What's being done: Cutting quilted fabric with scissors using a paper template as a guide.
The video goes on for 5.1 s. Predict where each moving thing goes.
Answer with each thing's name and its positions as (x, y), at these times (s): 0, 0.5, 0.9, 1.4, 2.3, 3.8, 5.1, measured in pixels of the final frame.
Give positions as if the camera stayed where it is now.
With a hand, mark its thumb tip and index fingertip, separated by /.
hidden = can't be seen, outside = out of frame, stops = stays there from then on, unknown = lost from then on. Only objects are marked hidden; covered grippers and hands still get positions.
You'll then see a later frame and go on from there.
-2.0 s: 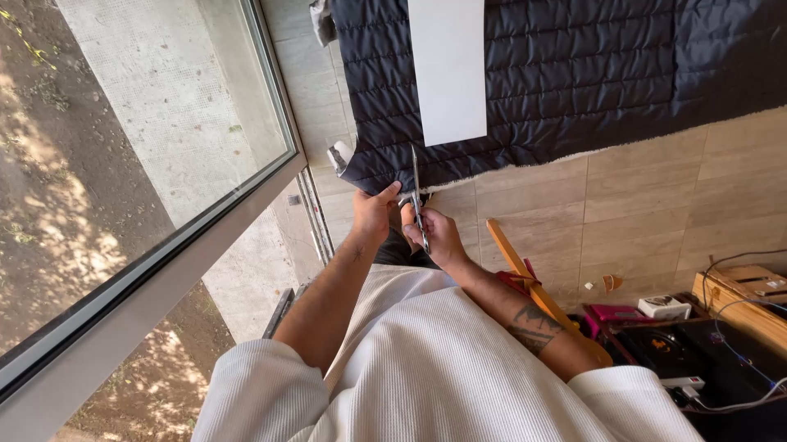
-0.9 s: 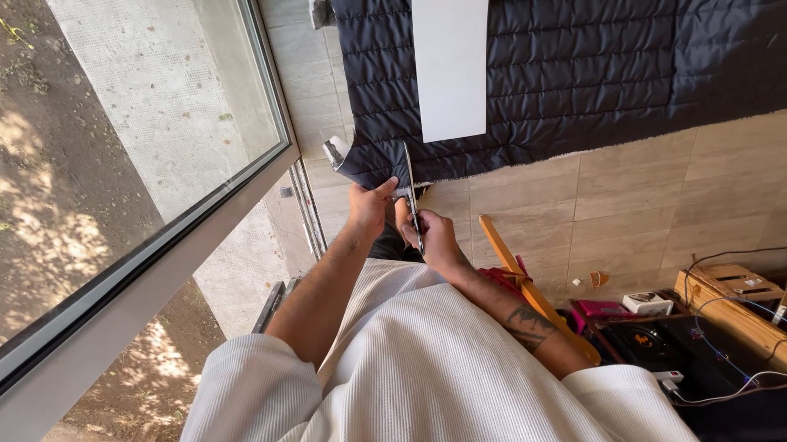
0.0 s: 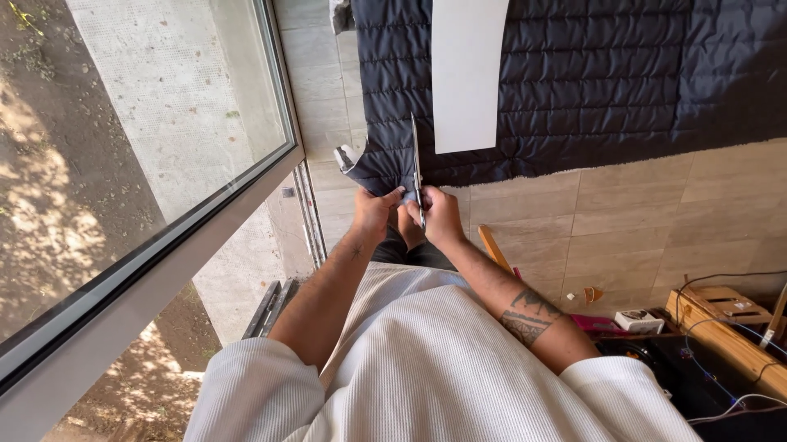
metal scissors: (418, 178) (417, 164) (417, 152) (413, 132) (413, 125) (412, 98) (405, 38)
large dark quilted fabric: (575, 79) (577, 66) (581, 49) (583, 20) (591, 10) outside outside
quilted fabric strip: hidden hidden hidden hidden hidden (379, 33) outside
left hand: (409, 189)/(401, 182) (407, 188)/(400, 183) (404, 190)/(398, 181) (402, 187)/(397, 178) (397, 191)/(390, 181) (374, 60)/(338, 37) (372, 59)/(363, 44)
right hand: (405, 204)/(412, 204) (403, 192)/(411, 197) (406, 180)/(414, 187) (399, 161)/(410, 169) (402, 155)/(407, 161) (403, 126)/(407, 127) (392, 73)/(401, 76)

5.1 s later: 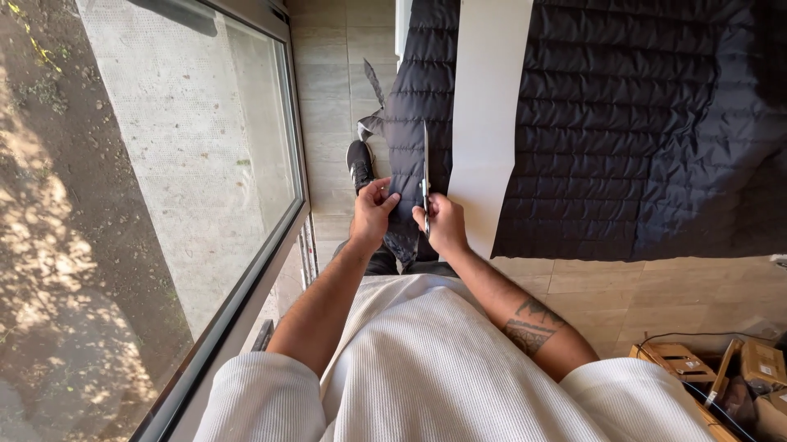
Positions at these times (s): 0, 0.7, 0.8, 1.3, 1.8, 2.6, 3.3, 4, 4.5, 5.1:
metal scissors: (425, 184) (425, 169) (427, 171) (425, 153) (427, 145) (429, 111) (434, 72) (435, 35) outside outside
right hand: (413, 210)/(420, 212) (410, 195)/(419, 204) (413, 198)/(422, 208) (412, 181)/(420, 191) (413, 172)/(420, 182) (418, 135)/(422, 147) (424, 101)/(426, 110) (426, 70)/(427, 78) (427, 31)/(430, 40) outside/(429, 1)

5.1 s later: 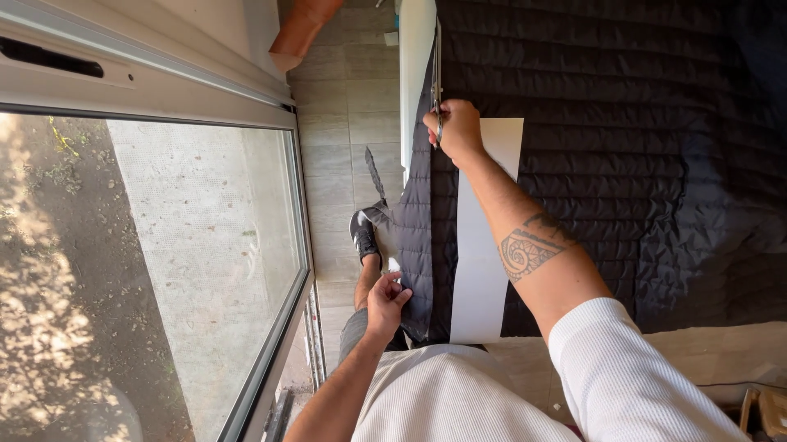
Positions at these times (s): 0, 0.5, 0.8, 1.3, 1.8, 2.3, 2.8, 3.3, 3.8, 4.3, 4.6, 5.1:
metal scissors: (438, 91) (438, 72) (416, 169) (446, 362) (459, 374) (655, 337) outside (745, 363) (627, 364) (555, 341) (559, 350) (521, 412)
quilted fabric strip: (412, 243) (410, 249) (406, 258) (394, 269) (418, 334) (522, 351) (754, 216) (717, 236) stops
white paper template: (477, 233) (477, 233) (477, 233) (477, 233) (477, 233) (477, 233) (477, 233) (477, 233) (477, 233) (477, 233) (477, 233) (477, 200)
left hand: (409, 290)/(401, 274) (409, 291)/(400, 276) (409, 288)/(399, 276) (381, 294)/(363, 268) (437, 396)/(430, 356) (381, 419)/(378, 394) (414, 415)/(407, 390) (414, 395)/(408, 369) (355, 289)/(347, 288) (347, 260)/(345, 239) (438, 273)/(440, 227) (457, 222)/(466, 160)
right hand: (430, 120)/(430, 126) (437, 105)/(444, 107) (409, 197)/(412, 200) (447, 383)/(443, 369) (438, 413)/(446, 365) (605, 357)/(621, 341) outside (725, 342)/(722, 355) (595, 347)/(614, 356) (521, 340)/(544, 335) (526, 349)/(552, 348) (495, 417)/(509, 411)

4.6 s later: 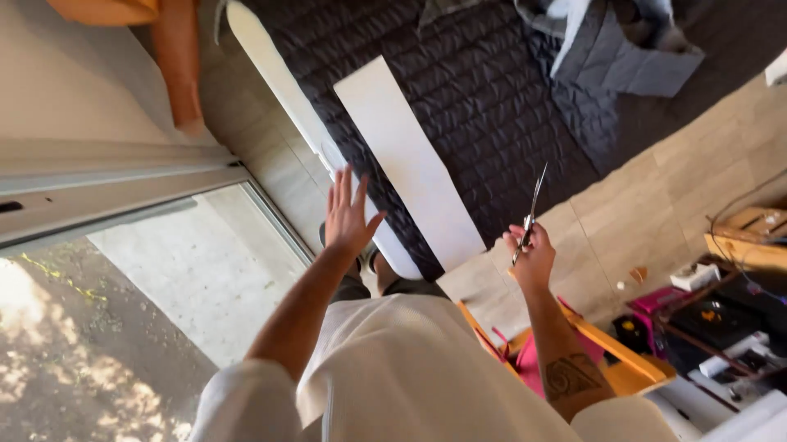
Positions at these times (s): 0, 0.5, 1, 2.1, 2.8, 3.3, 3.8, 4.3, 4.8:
metal scissors: (530, 220) (528, 288) (513, 312) (543, 222) (556, 258) (481, 274) (501, 285) (453, 314) (362, 308)
large dark quilted fabric: (504, 92) (504, 92) (504, 92) (526, 121) (532, 147) (451, 129) (452, 109) (469, 121) (469, 121)
white paper template: (409, 166) (393, 138) (395, 146) (391, 155) stops
left hand: (386, 213)/(366, 176) (384, 165)/(359, 111) (378, 167)/(354, 124) (450, 313)/(442, 295) (420, 289)/(395, 274) (398, 264)/(380, 250) (409, 277)/(402, 265) (383, 276)/(386, 271) (360, 267)/(367, 264)
right hand: (503, 235)/(525, 222) (508, 304)/(520, 293) (495, 330)/(501, 320) (519, 230)/(532, 226) (536, 267)/(545, 261) (469, 266)/(471, 270) (478, 283)/(486, 285) (434, 316)/(440, 312) (343, 314)/(348, 310)

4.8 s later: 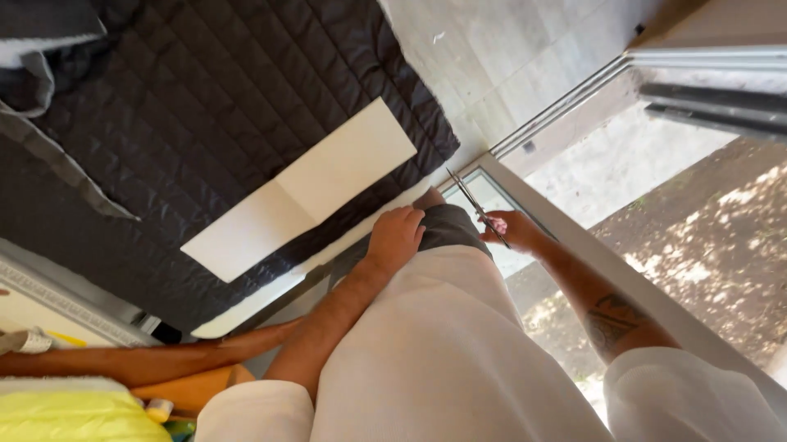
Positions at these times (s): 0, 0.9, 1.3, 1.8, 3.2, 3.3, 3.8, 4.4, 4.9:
metal scissors: (478, 209) (460, 175) (460, 175) (463, 178) (447, 146) (442, 142) (441, 139) (431, 124) (435, 132)
left hand: (424, 227)/(421, 216) (438, 162)/(439, 162) (442, 164)/(441, 164) (440, 166)/(440, 164) (439, 165)/(439, 168) (439, 166)/(439, 168) (437, 167)/(436, 168) (436, 171)/(437, 169) (439, 178)/(440, 176)
right hand: (479, 238)/(480, 222) (463, 202)/(463, 191) (460, 201)/(462, 192) (465, 204)/(468, 200) (446, 171)/(456, 170) (443, 165)/(452, 164) (449, 166)/(447, 157) (430, 146)/(436, 143) (444, 161)/(453, 164)

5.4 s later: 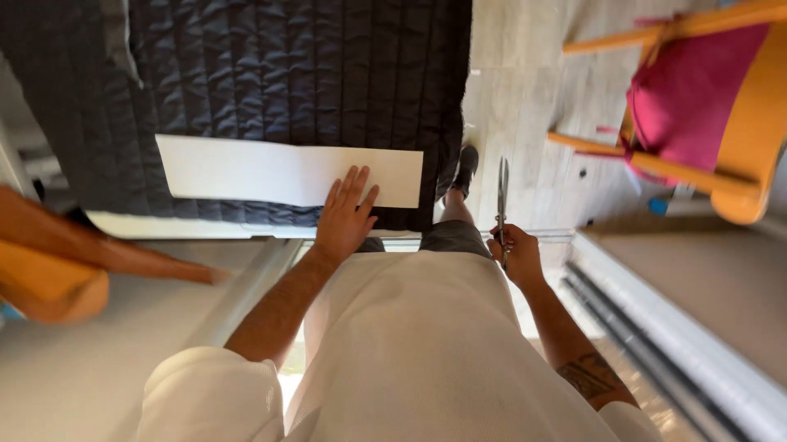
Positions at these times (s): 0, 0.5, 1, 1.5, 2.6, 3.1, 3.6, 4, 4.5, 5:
metal scissors: (502, 217) (535, 134) (542, 112) (533, 112) (478, 145) (476, 146) (477, 145) (478, 147) (479, 144) (472, 143)
large dark quilted fabric: (271, 86) (271, 86) (271, 86) (271, 86) (397, 5) (386, 39) stops
left hand: (375, 211)/(378, 185) (402, 206)/(368, 186) (394, 183)/(341, 174) (404, 208)/(377, 231) (428, 214)/(407, 225) (403, 172)/(356, 172) (409, 166)/(358, 175) (409, 169)/(358, 178) (411, 167)/(371, 172) (410, 168)/(372, 172)
right hand: (491, 242)/(493, 235) (544, 164)/(543, 153) (564, 140)/(558, 128) (559, 129)/(552, 123) (499, 164)/(494, 159) (501, 160)/(499, 158) (501, 159)/(498, 156) (501, 160)/(498, 157) (500, 158)/(499, 154) (493, 159)/(493, 153)

